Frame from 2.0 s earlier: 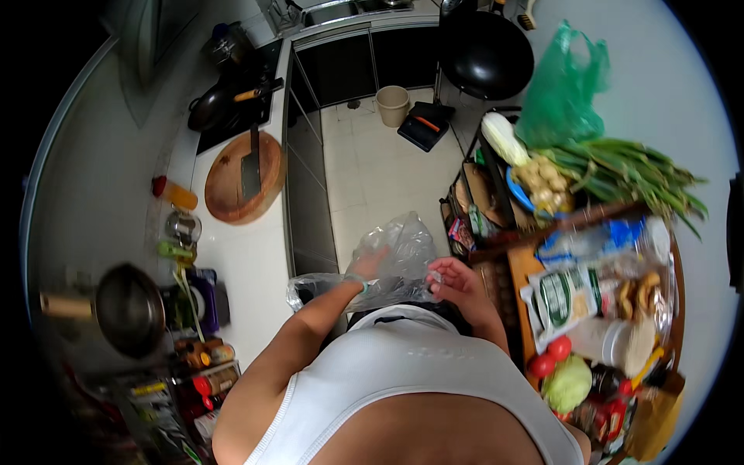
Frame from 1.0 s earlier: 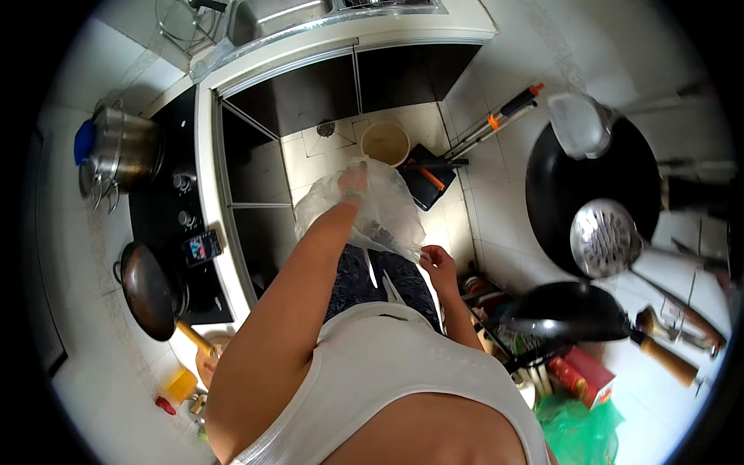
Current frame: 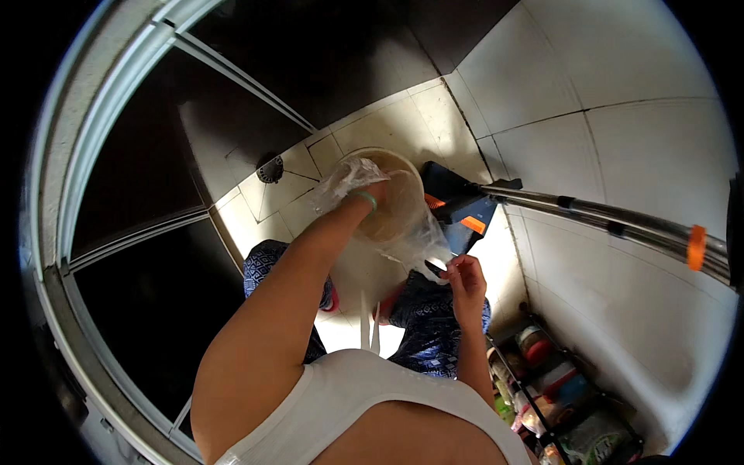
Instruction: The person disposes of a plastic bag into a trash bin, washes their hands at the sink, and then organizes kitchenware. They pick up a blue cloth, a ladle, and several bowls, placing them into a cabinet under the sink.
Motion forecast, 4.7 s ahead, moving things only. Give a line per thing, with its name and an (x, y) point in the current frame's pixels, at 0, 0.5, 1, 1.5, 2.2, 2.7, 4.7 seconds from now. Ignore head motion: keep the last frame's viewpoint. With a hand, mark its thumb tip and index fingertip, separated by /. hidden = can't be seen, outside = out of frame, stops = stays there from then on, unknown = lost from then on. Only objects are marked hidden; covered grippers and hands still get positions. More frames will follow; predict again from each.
clear plastic bag: (384, 212) (390, 196) (386, 179) (379, 191) (366, 178) (372, 178) (333, 166)
beige round trash bin: (381, 193) (381, 193) (381, 193) (381, 193) (381, 193) (381, 193) (326, 166)
left hand: (384, 186)/(382, 177) (369, 202)/(373, 193) (348, 140)/(385, 125) (327, 163)/(336, 136) (314, 191)/(306, 168) (323, 211)/(322, 215) (282, 171)/(287, 155)
right hand: (450, 267)/(453, 262) (452, 230)/(468, 229) (461, 197)/(447, 181) (444, 198)/(455, 180) (419, 174)/(420, 180) (422, 217)/(429, 214) (454, 263)/(460, 249)

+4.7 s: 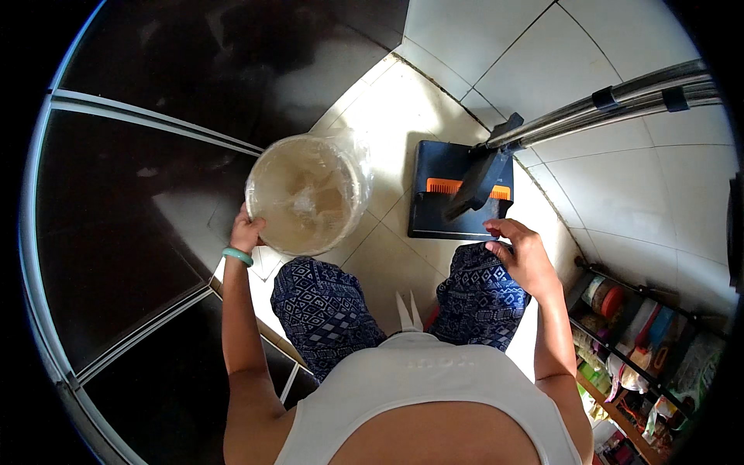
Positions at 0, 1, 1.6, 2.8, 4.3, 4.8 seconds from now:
clear plastic bag: (312, 192) (283, 210) stops
beige round trash bin: (305, 195) (278, 212) stops
left hand: (262, 220)/(261, 201) (263, 296)/(248, 280) (301, 304)/(298, 309) unknown
right hand: (491, 246)/(492, 226) (375, 169)/(387, 152) (412, 271)/(416, 268) (347, 425)/(349, 405) outside unknown

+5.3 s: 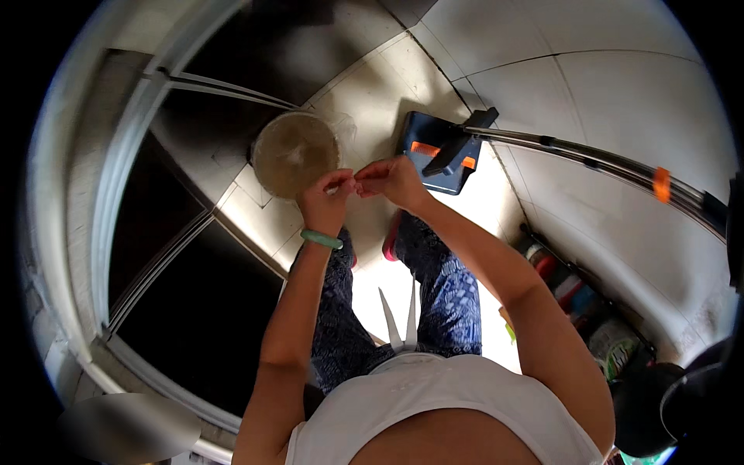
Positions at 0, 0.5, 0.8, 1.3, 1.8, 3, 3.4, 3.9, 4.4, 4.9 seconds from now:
left hand: (351, 183)/(348, 173) (361, 247)/(372, 235) (346, 254)/(363, 247) (342, 237)/(355, 230) (350, 226)/(361, 222) (352, 243)/(361, 235) (353, 241)/(360, 231) (353, 251)/(360, 243) (349, 267)/(359, 257) (360, 277)/(374, 266)
right hand: (361, 186)/(358, 180) (420, 84)/(420, 82) (417, 85)/(419, 83) (415, 86)/(419, 84) (409, 78)/(411, 81) (413, 83)/(414, 83) (413, 83)/(414, 82) (417, 80)/(420, 81) (323, 136)/(320, 132) (310, 153)/(302, 154)

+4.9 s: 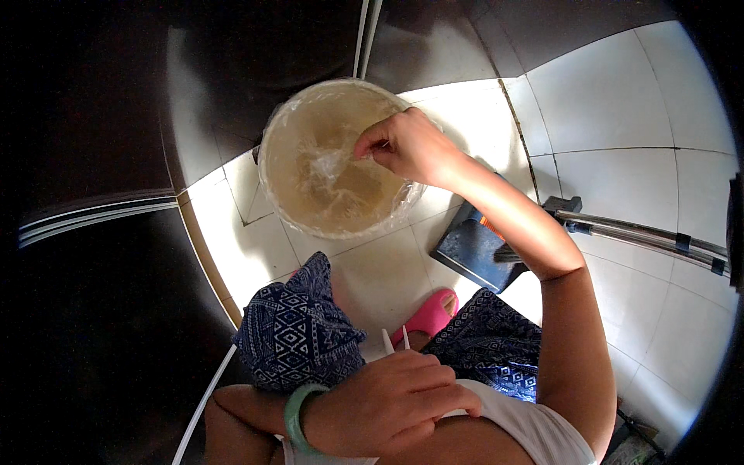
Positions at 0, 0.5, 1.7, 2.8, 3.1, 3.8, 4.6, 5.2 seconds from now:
clear plastic bag: (337, 160) (337, 160) (337, 160) (337, 160) (337, 160) (337, 160) (380, 158) (571, 105)
beige round trash bin: (337, 160) (337, 160) (337, 160) (337, 160) (337, 160) (337, 160) (381, 158) (572, 104)
left hand: (446, 424)/(483, 403) (442, 436)/(477, 412) (434, 425)/(469, 407) (441, 420)/(470, 409) (442, 420)/(471, 409) (441, 424)/(474, 408) (448, 421)/(471, 411) (455, 319)/(470, 301)
right hand: (375, 154)/(362, 151) (373, 155)/(364, 147) (379, 156)/(365, 140) (384, 160)/(362, 152) (383, 161)/(339, 132) (352, 158)/(317, 128) (438, 136)/(443, 118) (572, 104)/(587, 110)

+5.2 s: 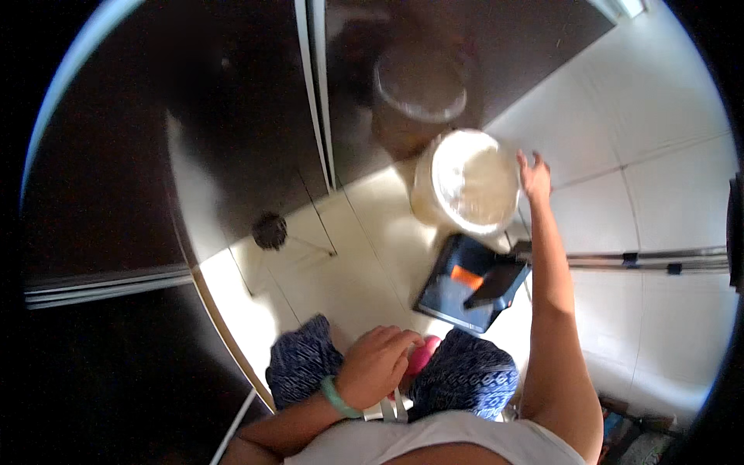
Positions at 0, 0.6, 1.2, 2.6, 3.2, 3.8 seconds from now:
left hand: (407, 357)/(419, 343) (425, 341)/(419, 337) (336, 445)/(342, 426) unknown
right hand: (519, 154)/(537, 154) (454, 245)/(469, 227) unknown

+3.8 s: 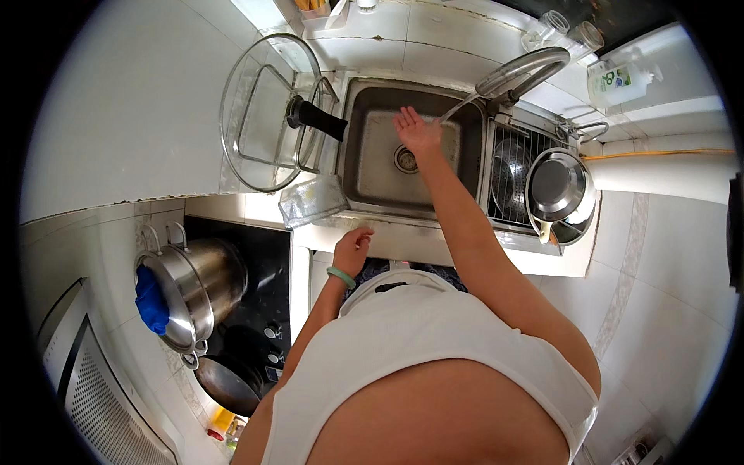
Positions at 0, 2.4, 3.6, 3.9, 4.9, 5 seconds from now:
blue cloth: (151, 299) (151, 299) (149, 285) (140, 298) (277, 274) (265, 253)
left hand: (365, 241)/(371, 230) (326, 253)/(325, 239) (157, 291)/(136, 293) (139, 308)/(128, 313) (288, 293)/(278, 275) (276, 273)/(266, 257)
right hand: (441, 117)/(408, 109) (422, 210)/(418, 205) (405, 226)/(402, 218) (406, 229)/(402, 221) (391, 238)/(386, 229) (393, 240)/(389, 232)

